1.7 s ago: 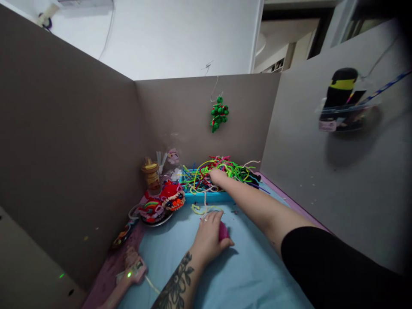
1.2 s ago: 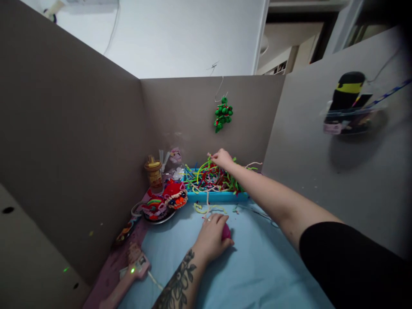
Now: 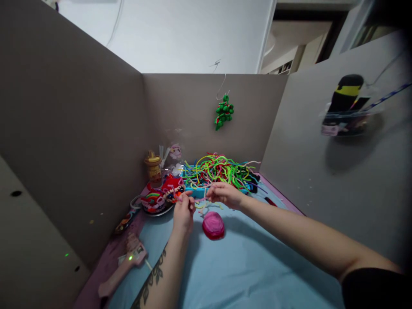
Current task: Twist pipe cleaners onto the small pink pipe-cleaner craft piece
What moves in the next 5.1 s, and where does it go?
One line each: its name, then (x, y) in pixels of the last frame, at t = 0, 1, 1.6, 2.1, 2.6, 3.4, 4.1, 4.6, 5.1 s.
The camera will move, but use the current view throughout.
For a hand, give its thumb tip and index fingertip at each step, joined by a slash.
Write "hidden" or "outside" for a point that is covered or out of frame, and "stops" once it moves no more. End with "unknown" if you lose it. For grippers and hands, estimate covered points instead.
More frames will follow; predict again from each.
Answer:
long pink pipe cleaner: (203, 197) (217, 201) (218, 207) (219, 198) (218, 230) (183, 225) stops
short pink pipe cleaner: hidden hidden hidden hidden hidden hidden hidden (208, 169) (213, 148)
left hand: (187, 192)/(190, 193) (187, 192)/(193, 190) (186, 193)/(195, 193) (182, 192)/(189, 189) (199, 200)/(199, 195) (214, 212)/(216, 211) (212, 211)/(216, 208) (213, 211)/(217, 209) (208, 205)/(211, 205)
right hand: (211, 190)/(209, 194) (241, 192)/(243, 194) (244, 203)/(245, 206) (251, 191)/(252, 196) (228, 211)/(230, 214) (216, 200)/(216, 202) (206, 183)/(202, 183) (208, 172)/(209, 171) (218, 157)/(219, 153)

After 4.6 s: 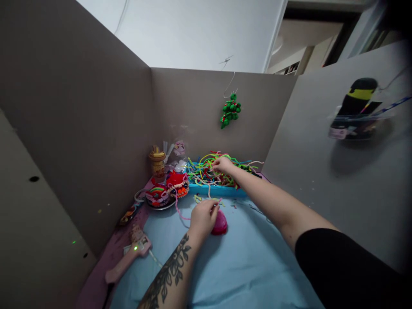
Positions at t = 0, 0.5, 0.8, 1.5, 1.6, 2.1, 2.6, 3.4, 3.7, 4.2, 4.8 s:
long pink pipe cleaner: (185, 218) (184, 219) (184, 215) (184, 198) (182, 199) (184, 198) (191, 192) stops
short pink pipe cleaner: (212, 167) (219, 145) (219, 172) hidden hidden hidden hidden hidden hidden hidden hidden
left hand: (217, 207)/(220, 205) (213, 201)/(215, 201) (207, 196)/(207, 196) (201, 192)/(200, 194) (199, 191)/(198, 192) (200, 192)/(198, 193) (193, 190)/(192, 189) (197, 191)/(195, 191) stops
right hand: (211, 169)/(213, 169) (223, 155)/(224, 151) (224, 177)/(223, 175) (224, 165)/(222, 161) (236, 164)/(233, 161) (236, 171)/(231, 169) (241, 180)/(240, 181) (223, 169)/(221, 168) (223, 179)/(223, 180) (227, 155)/(225, 153) (230, 165)/(229, 166)

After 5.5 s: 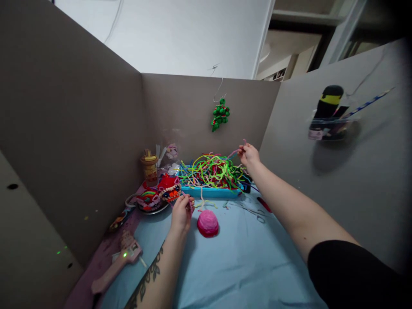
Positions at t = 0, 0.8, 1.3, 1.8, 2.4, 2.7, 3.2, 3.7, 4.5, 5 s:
long pink pipe cleaner: (184, 197) (184, 197) (184, 197) (180, 207) (178, 210) (179, 211) (179, 211) (191, 199) (206, 202) (205, 205)
left hand: (190, 196)/(188, 196) (191, 196)/(189, 197) (193, 196)/(190, 197) (196, 197)/(194, 199) (196, 198)/(195, 201) (196, 198)/(195, 202) (197, 199)/(196, 201) (197, 198)/(195, 201) (203, 200)/(202, 203) (201, 199)/(199, 202)
right hand: (241, 146)/(244, 146) (219, 183)/(219, 183) (218, 173)/(217, 175) (200, 158)/(200, 157) (201, 148)/(200, 150) (205, 171)/(205, 170) (206, 177)/(208, 175) (226, 163)/(229, 163) (214, 215)/(216, 214) (220, 215)/(216, 217)

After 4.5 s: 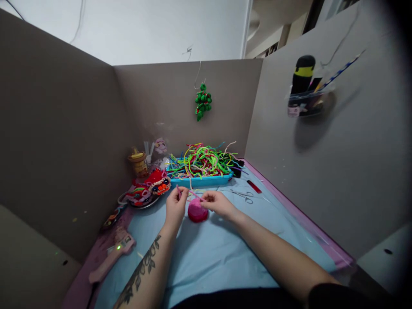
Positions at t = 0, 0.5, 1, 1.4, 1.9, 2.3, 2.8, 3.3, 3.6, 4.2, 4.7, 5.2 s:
long pink pipe cleaner: (191, 192) (192, 195) (189, 193) (190, 193) (188, 194) (190, 193) (211, 201) (205, 196) (204, 198) (204, 201) stops
left hand: (188, 191)/(189, 193) (186, 190)/(185, 193) (185, 190)/(183, 194) (182, 189)/(180, 192) (182, 190)/(178, 193) (187, 190)/(186, 195) (195, 192)/(197, 189) (203, 200)/(204, 198) (205, 202)/(201, 198) (205, 206)/(201, 204) (205, 204)/(204, 206) (205, 200)/(204, 210)
right hand: (200, 203)/(202, 202) (207, 203)/(204, 205) (209, 199)/(206, 200) (209, 199)/(207, 195) (211, 207)/(213, 196) (209, 204)/(209, 195) (206, 198)/(205, 196) (207, 197)/(205, 196) (206, 200)/(204, 200) (203, 202)/(203, 205) (205, 201)/(205, 200) (206, 201)/(205, 205)

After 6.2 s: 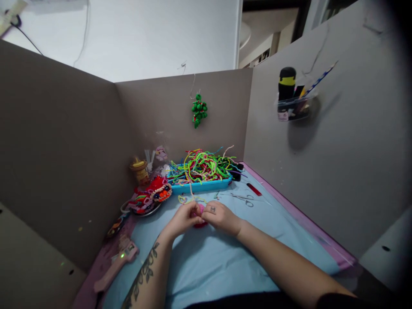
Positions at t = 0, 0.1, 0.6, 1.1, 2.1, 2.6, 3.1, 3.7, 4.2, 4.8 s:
left hand: (203, 220)/(199, 216) (200, 218)/(200, 217) (200, 210)/(199, 210) (201, 211)/(194, 206) (200, 210)/(195, 205) (199, 210)/(195, 205) (200, 213)/(201, 212) (205, 212)/(203, 201) (205, 214)/(205, 206) (207, 214)/(201, 206)
right hand: (203, 219)/(202, 223) (204, 216)/(203, 221) (203, 207)/(204, 208) (204, 211)/(198, 209) (205, 211)/(203, 213) (205, 213)/(200, 208) (207, 209)/(207, 214) stops

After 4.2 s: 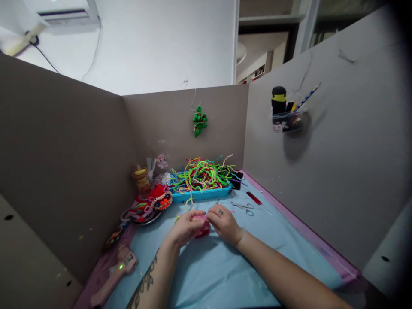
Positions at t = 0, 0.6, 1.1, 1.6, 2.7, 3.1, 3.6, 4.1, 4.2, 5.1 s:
left hand: (206, 222)/(205, 214) (208, 223)/(202, 215) (203, 222)/(205, 227) (204, 220)/(206, 220) (202, 220)/(204, 219) (203, 217)/(201, 217) (206, 218)/(201, 217) (201, 221)/(204, 223) (201, 221)/(204, 224) (199, 220)/(203, 216)

